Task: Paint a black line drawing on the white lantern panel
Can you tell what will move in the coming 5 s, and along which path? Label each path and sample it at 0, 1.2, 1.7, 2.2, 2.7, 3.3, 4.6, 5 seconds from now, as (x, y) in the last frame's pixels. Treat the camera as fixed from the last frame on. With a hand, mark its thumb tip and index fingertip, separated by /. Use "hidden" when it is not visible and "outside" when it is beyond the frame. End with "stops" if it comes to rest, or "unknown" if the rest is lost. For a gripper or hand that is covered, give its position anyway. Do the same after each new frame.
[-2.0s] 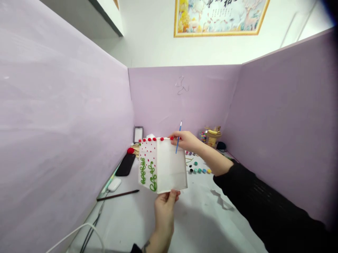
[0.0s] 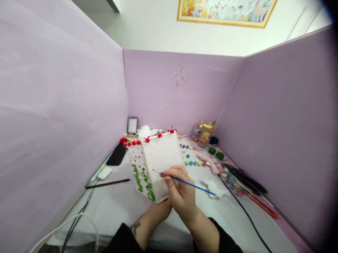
thin blue paintbrush: (184, 182) (187, 179) (241, 201) (209, 159) (197, 156) stops
left hand: (175, 190)/(177, 189) (179, 188)/(181, 183) (179, 190)/(184, 193) (174, 187)/(179, 187) (172, 185)/(175, 184) stops
right hand: (167, 175)/(162, 175) (175, 165)/(166, 164) (207, 189)/(203, 199) (199, 156)/(197, 155) (186, 155)/(188, 155) stops

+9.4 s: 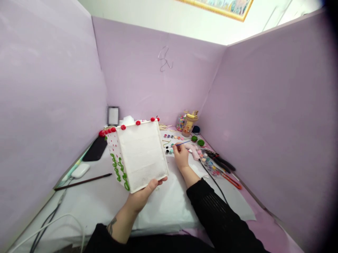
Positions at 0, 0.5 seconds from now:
thin blue paintbrush: (181, 144) (191, 135)
right hand: (173, 144)/(174, 143) (195, 132)/(193, 133)

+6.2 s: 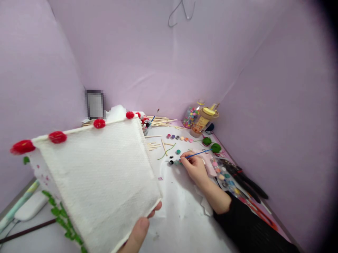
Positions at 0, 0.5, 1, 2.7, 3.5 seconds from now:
left hand: (144, 209)/(146, 188) (148, 208)/(153, 191) (149, 208)/(150, 192) (149, 206)/(147, 188) (146, 206)/(146, 188)

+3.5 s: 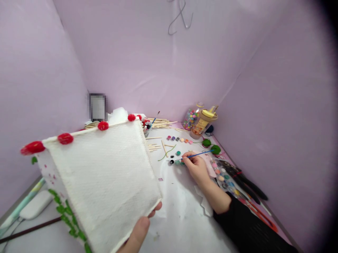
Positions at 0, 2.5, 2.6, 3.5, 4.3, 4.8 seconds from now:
white hexagonal lantern with red and green decorations: (99, 184) hidden hidden (130, 196) stops
thin blue paintbrush: (194, 155) outside outside outside outside outside
right hand: (182, 156)/(182, 158) (132, 245)/outside (134, 248)/outside (133, 252)/outside (132, 246)/outside (140, 238)/(136, 249)

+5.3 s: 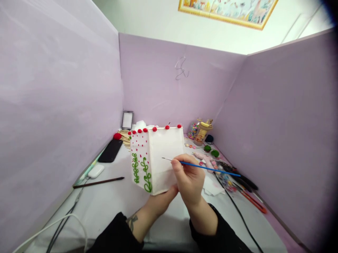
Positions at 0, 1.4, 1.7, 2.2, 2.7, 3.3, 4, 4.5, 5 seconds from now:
thin blue paintbrush: (201, 167) (189, 166) (189, 166) (199, 156) (195, 156) stops
right hand: (174, 159)/(172, 163) (167, 160)/(165, 164) (167, 160)/(166, 164) (174, 150)/(172, 153) (170, 146)/(168, 150) (170, 143)/(168, 147) stops

